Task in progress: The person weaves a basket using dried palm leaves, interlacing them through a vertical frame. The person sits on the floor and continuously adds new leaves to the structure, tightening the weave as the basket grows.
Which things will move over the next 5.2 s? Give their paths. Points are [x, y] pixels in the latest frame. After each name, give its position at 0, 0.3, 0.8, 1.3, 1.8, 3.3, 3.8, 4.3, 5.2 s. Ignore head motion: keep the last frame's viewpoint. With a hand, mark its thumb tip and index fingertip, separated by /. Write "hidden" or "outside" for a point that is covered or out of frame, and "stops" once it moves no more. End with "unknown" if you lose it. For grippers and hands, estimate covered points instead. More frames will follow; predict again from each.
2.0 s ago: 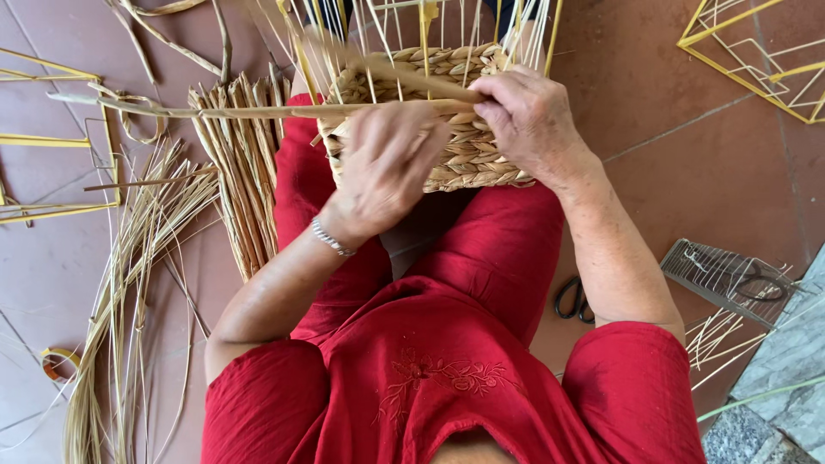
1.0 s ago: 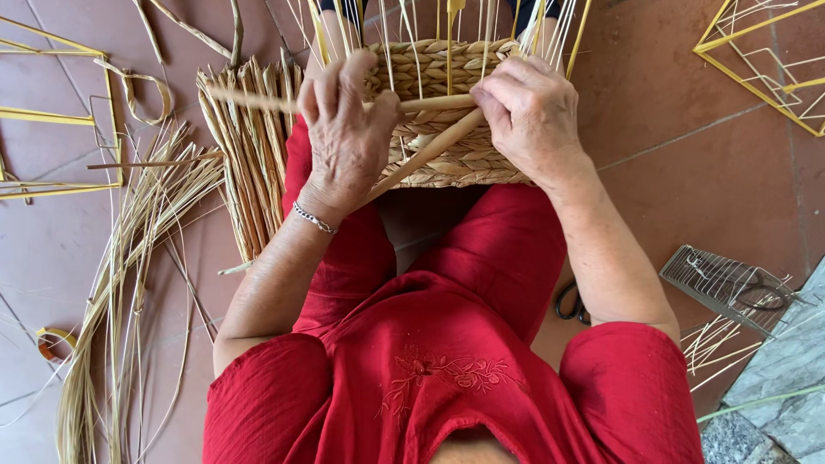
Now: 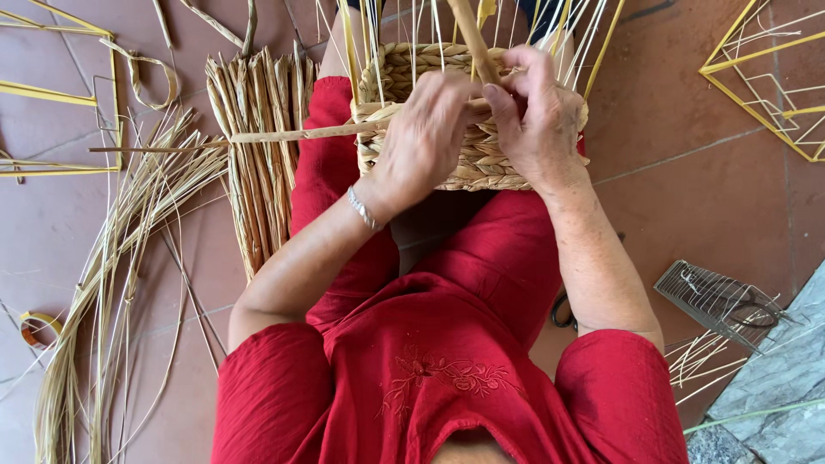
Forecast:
woven basket on yellow wire frame: [464, 119] [466, 120] [467, 118] [472, 117] [466, 117] [452, 115] [449, 116] [440, 114] [452, 108]
short dried leaf strand: [355, 129] [362, 168] [379, 163] [403, 165] [416, 165] [349, 208] [389, 212] [385, 204] [381, 209]
short dried leaf strand: [470, 36] [477, 29] [474, 32] [471, 82] [418, 80] [366, 62] [369, 114] [362, 115] [377, 99]
left hand: [461, 110]/[472, 88] [462, 57]/[469, 20] [436, 62]/[443, 46] [426, 140]/[431, 102] [355, 126]/[377, 147] [436, 120]/[438, 108] [353, 120]/[338, 102] [275, 118]/[266, 122] [313, 81]/[310, 83]
right hand: [484, 82]/[501, 61] [463, 85]/[480, 84] [490, 80]/[507, 25] [571, 75]/[581, 68] [575, 85]/[571, 101] [458, 91]/[454, 84] [449, 98]/[447, 99] [456, 97]/[459, 92] [463, 101]/[466, 94]

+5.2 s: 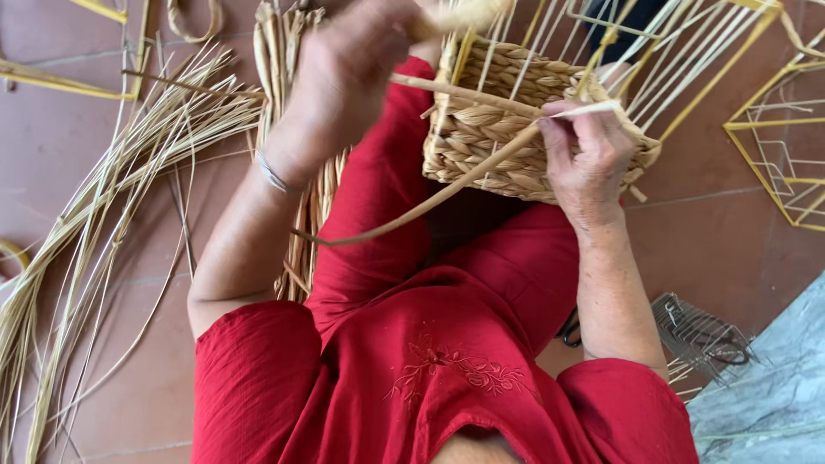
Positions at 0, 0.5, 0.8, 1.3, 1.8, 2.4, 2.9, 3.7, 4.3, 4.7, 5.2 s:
woven basket on yellow wire frame: [531, 119] [558, 123] [555, 122] [548, 122] [547, 119] [555, 122] stops
short dried leaf strand: [432, 202] [458, 205] [460, 208] [411, 192] [516, 36] [512, 27] [397, 61] [391, 97] [410, 76] [369, 84] [439, 132]
short dried leaf strand: [458, 92] [436, 83] [437, 87] [429, 91] [420, 87] [430, 128] [428, 138] [435, 129] [419, 107] [430, 121] [436, 163]
long pale dried leaf: [464, 15] [395, 89] [383, 97] [376, 94] [368, 94] [360, 123] [355, 136] [352, 120] [339, 39] [354, 48] [430, 91]
left hand: [421, 59]/[412, 59] [525, 119]/[522, 98] [528, 117]/[520, 103] [497, 133]/[506, 106] [519, 71]/[511, 62] [512, 95]/[512, 61] [502, 123]/[512, 105] [451, 152]/[450, 138] [468, 115]/[482, 95] [476, 55]/[474, 62] [459, 102]/[454, 55]
right hand: [543, 115]/[551, 109] [534, 137]/[553, 134] [547, 118]/[558, 121] [536, 82]/[533, 69] [537, 100]/[543, 84] [542, 85]/[552, 82] [521, 95]/[519, 100] [514, 72]/[513, 74] [511, 96]/[511, 90] [518, 89]/[516, 82] [497, 104]/[495, 100]

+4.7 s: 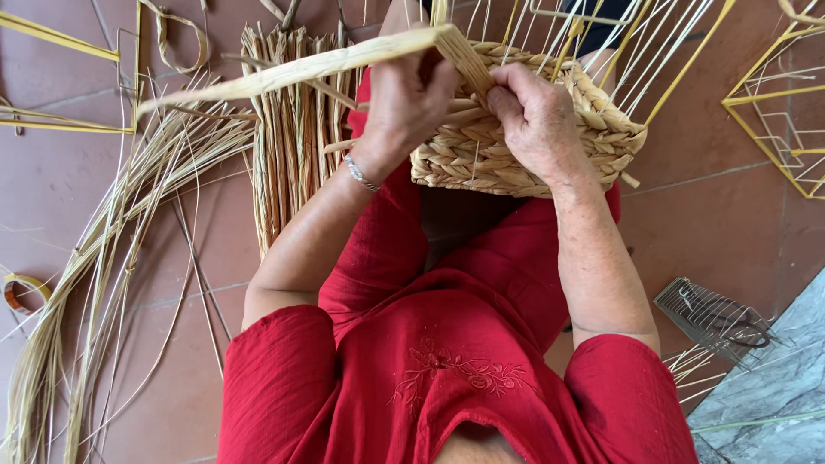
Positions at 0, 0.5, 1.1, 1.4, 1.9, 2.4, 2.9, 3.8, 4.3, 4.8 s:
woven basket on yellow wire frame: [526, 119] [530, 121] [541, 122] [519, 119] [524, 135] [516, 128] [506, 125] [506, 122] [494, 102] [510, 132]
short dried leaf strand: [342, 98] [415, 140] [428, 132] [434, 98] [443, 35] [403, 56] [313, 65] [365, 45] [398, 32] [554, 142]
short dried leaf strand: [406, 129] [415, 170] [430, 150] [440, 110] [458, 34] [384, 75] [377, 107] [406, 85] [424, 72] [608, 164]
long pale dried leaf: [322, 64] [402, 100] [328, 120] [283, 130] [299, 182] [294, 193] [289, 200] [212, 60] [447, 8] [376, 38]
left hand: [444, 60]/[444, 66] [428, 110]/[416, 65] [415, 160]/[399, 136] [375, 111]/[379, 102] [439, 79]/[455, 48] [394, 94]/[410, 63] [341, 58]/[362, 73] [383, 68]/[367, 51] [354, 96]/[337, 72] [435, 137]/[407, 87]
right hand: [489, 90]/[487, 83] [469, 106]/[467, 103] [463, 72]/[459, 64] [432, 121]/[435, 102] [457, 83]/[470, 83] [438, 101]/[439, 92] [415, 83]/[428, 82] [420, 94]/[425, 79] [503, 49]/[501, 41] [636, 104]/[650, 73]

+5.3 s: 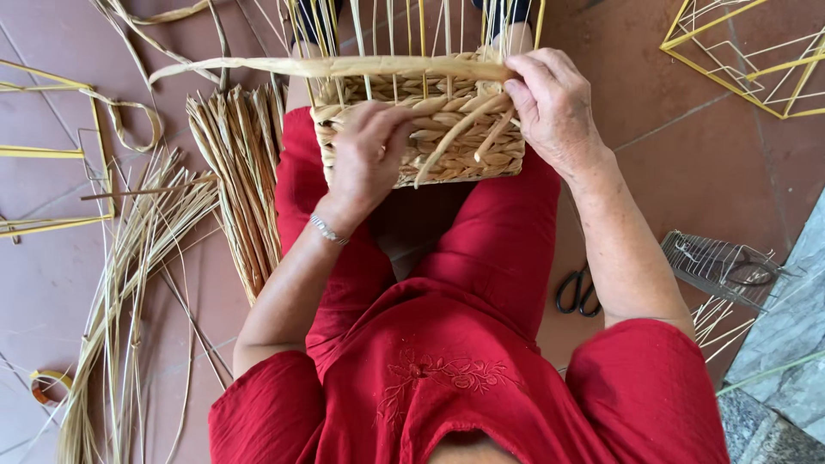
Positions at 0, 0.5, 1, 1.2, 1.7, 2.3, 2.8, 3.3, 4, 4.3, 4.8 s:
short dried leaf strand: [454, 134] [463, 148] [490, 173] [491, 174] [472, 169] [469, 59] hidden hidden hidden hidden hidden
short dried leaf strand: [495, 133] [497, 139] [502, 148] [504, 148] hidden hidden hidden hidden hidden hidden hidden
long pale dried leaf: [329, 66] [337, 26] [312, 78] [336, 149] [363, 129] [341, 103] [359, 193] [381, 192] [397, 198] [391, 189] [364, 187]
long pale dried leaf: hidden hidden hidden hidden hidden hidden hidden hidden hidden [243, 154] [336, 94]
left hand: [405, 121]/[406, 107] [485, 69]/[483, 54] [441, 104]/[427, 62] [431, 123]/[422, 117] [488, 145]/[487, 108] [470, 63]/[465, 54] [465, 113]/[456, 85] [339, 101]/[335, 93] [213, 154]/[215, 153] [226, 91]/[230, 82] [462, 80]/[450, 65]
right hand: [510, 75]/[512, 62] [516, 72]/[522, 64] [505, 93]/[500, 86] [504, 67]/[510, 71] [491, 64]/[482, 60] [491, 87]/[494, 77] [475, 87]/[471, 80] [495, 86]/[493, 85] [503, 89]/[501, 86] [498, 80]/[494, 69] [496, 91]/[506, 84]

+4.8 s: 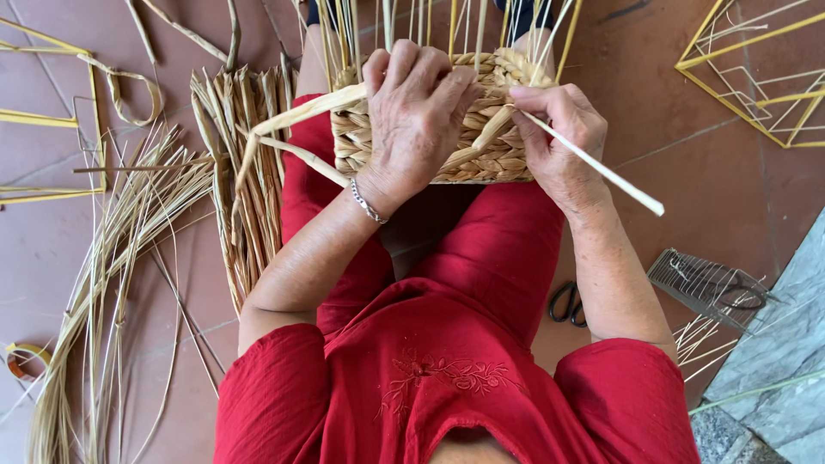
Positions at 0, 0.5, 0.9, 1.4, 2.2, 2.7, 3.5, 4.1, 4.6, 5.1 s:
long pale dried leaf: [374, 189] [370, 192] [373, 181] [373, 4] [331, 57] [365, 116] [331, 113] [353, 181] [345, 176] [339, 176]
long pale dried leaf: [355, 95] [362, 87] [364, 89] [349, 85] [368, 182] [359, 177] [431, 6] outside [470, 25] [447, 40]
left hand: [481, 93]/[472, 78] [496, 103]/[489, 99] [440, 158]/[439, 138] [453, 91]/[459, 76] [418, 92]/[414, 53] [424, 126]/[405, 98] [435, 110]/[450, 94] [440, 59]/[439, 17] [421, 84]/[417, 75] [404, 78]/[410, 78]
right hand: [513, 105]/[524, 100] [515, 84]/[521, 82] [498, 72]/[490, 68] [496, 89]/[494, 77] [486, 91]/[485, 90] [475, 63]/[491, 33] [465, 75]/[475, 74] [468, 78]/[464, 76] [467, 85]/[471, 66] [559, 50]/[577, 42]

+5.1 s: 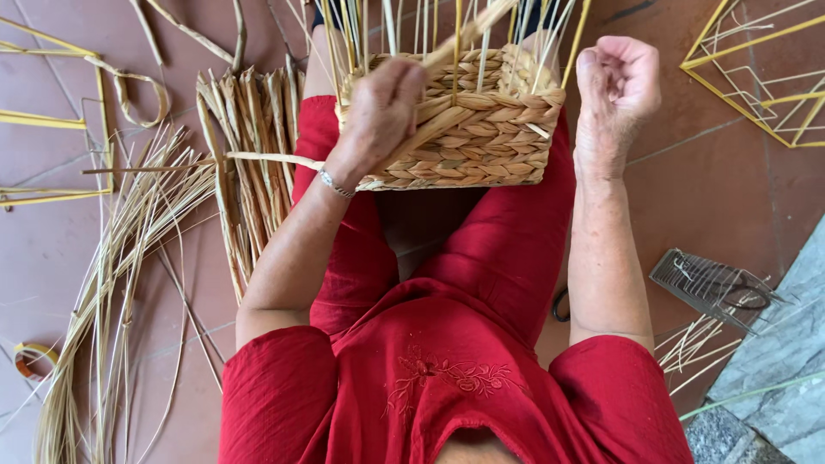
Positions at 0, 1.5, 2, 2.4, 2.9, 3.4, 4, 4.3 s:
woven basket on yellow wire frame: [451, 122] [466, 119] stops
long pale dried leaf: [348, 169] [345, 135] [380, 18] [332, 34] [280, 124] [241, 139] [254, 126] [291, 182]
long pale dried leaf: [464, 36] [337, 108] [311, 136] [314, 206] [316, 192] [364, 126] [371, 14] [277, 56]
left hand: [418, 73]/[424, 73] [347, 136]/[342, 122] [443, 68]/[437, 69] [404, 90]/[435, 101] [396, 109]/[394, 98] [371, 118]/[350, 120] [429, 47]/[417, 36] [384, 70]/[405, 73]
right hand: [577, 51]/[595, 44] [468, 118]/[457, 90] [473, 100]/[471, 86] [461, 85]/[456, 73] [451, 81]/[460, 91] [437, 91]/[431, 84] [438, 111]/[442, 87] [440, 96]/[442, 86]

